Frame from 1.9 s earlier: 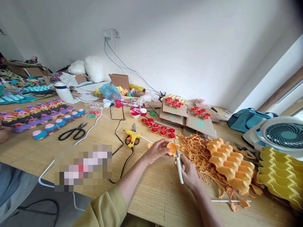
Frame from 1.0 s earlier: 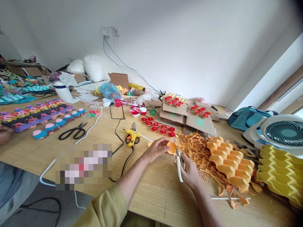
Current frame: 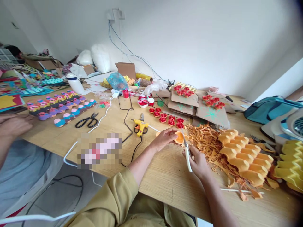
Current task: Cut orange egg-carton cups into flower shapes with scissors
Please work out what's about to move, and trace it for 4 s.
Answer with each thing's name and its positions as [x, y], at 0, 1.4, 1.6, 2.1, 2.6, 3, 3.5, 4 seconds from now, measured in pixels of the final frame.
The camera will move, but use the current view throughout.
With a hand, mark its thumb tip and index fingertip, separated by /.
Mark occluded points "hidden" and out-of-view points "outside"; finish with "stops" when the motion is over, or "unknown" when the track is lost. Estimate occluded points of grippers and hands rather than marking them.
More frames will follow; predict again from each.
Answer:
left hand: [179, 136]/[181, 134] [181, 139]/[182, 136] [179, 138]/[181, 136] [177, 136]/[179, 136] [177, 137]/[180, 138] [174, 132]/[178, 135] [178, 139]/[179, 132] [178, 139]/[179, 132]

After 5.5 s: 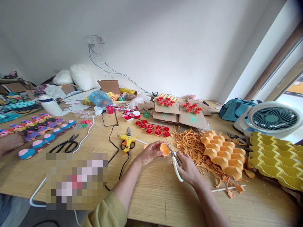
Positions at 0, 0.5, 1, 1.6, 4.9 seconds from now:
white-handled scissors: [174, 159] [177, 157] [177, 155] [174, 156] [179, 151]
orange egg-carton cup: [165, 149] [164, 148] [161, 144] [155, 141] [168, 160]
left hand: [164, 154]/[166, 146] [162, 152]/[165, 146] [164, 148]/[165, 139] [162, 144]/[161, 138] [167, 160]/[170, 159]
right hand: [173, 162]/[177, 165] [173, 160]/[177, 165] [172, 158]/[178, 165] [170, 159]/[174, 166] [173, 161]/[173, 156]

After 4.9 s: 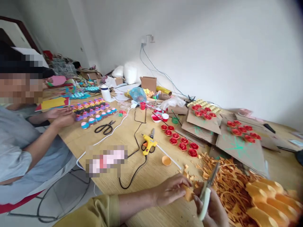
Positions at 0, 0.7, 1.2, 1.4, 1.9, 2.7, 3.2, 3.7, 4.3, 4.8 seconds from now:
white-handled scissors: [207, 189] [200, 176] [196, 180] [197, 182] [201, 182] [198, 183] [203, 185] [209, 190] [211, 197] [195, 201]
orange egg-carton cup: [189, 193] [183, 179] [182, 186] [182, 187] [182, 187] [183, 194] [185, 194] [188, 191] [183, 186] [179, 180]
left hand: [188, 195]/[192, 193] [183, 175]/[183, 175] [181, 178]/[181, 181] [181, 179]/[181, 182] [182, 176]/[182, 177] [181, 184]/[182, 187] [186, 185]/[183, 188] [185, 194]/[187, 190] [183, 192]/[187, 179] [179, 187]/[182, 173]
right hand: [196, 198]/[197, 190] [188, 184]/[189, 177] [185, 187]/[188, 181] [186, 188]/[189, 183] [187, 190]/[190, 183] [186, 194]/[190, 189] [191, 194]/[192, 187] [193, 199]/[197, 189] [195, 199]/[199, 194] [191, 208]/[196, 216]

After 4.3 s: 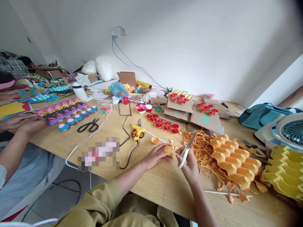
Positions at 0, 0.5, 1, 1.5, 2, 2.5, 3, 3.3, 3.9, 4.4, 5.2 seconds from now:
white-handled scissors: [187, 150] [178, 158] [173, 160] [173, 161] [174, 160] [176, 158] [172, 159] [172, 160] [179, 157] [174, 162] [177, 156]
orange egg-carton cup: [168, 151] [165, 147] [164, 148] [164, 150] [165, 149] [165, 148] [163, 147] stops
left hand: [168, 153]/[170, 146] [165, 150]/[167, 142] [167, 152]/[166, 144] [167, 154]/[167, 146] [167, 155]/[167, 145] [167, 152]/[167, 143] [166, 150]/[167, 144] [166, 151]/[166, 144] [166, 150]/[166, 142] [162, 147]/[166, 142] [162, 147]/[164, 139]
right hand: [177, 155]/[179, 152] [176, 164]/[180, 167] [173, 166]/[175, 167] [172, 167]/[175, 170] [173, 167]/[176, 170] [175, 163]/[179, 168] [174, 165]/[177, 168] [173, 165]/[176, 170] [175, 160]/[179, 166] [174, 162]/[171, 172] [174, 160]/[177, 165]

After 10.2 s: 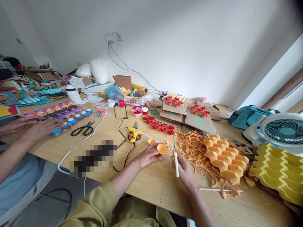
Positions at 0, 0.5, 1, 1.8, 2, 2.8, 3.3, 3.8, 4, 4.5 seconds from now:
white-handled scissors: [176, 155] [174, 155] [172, 158] [176, 150] [179, 150] [181, 150] [179, 151] [181, 151] [182, 151] [168, 158]
orange egg-carton cup: [161, 149] [161, 149] [160, 147] [158, 150] [164, 155] [166, 155] [166, 155] [165, 154] [163, 152] [158, 149]
left hand: [160, 152]/[163, 145] [160, 154]/[163, 146] [158, 150]/[160, 146] [163, 156]/[161, 147] [166, 162]/[167, 152] [166, 160]/[168, 149] [167, 160]/[168, 152] [167, 160]/[168, 151] [165, 156]/[165, 148] [160, 149]/[159, 142]
right hand: [173, 158]/[173, 163] [171, 160]/[169, 161] [168, 162]/[171, 168] [170, 159]/[169, 153] [170, 158]/[172, 151] stops

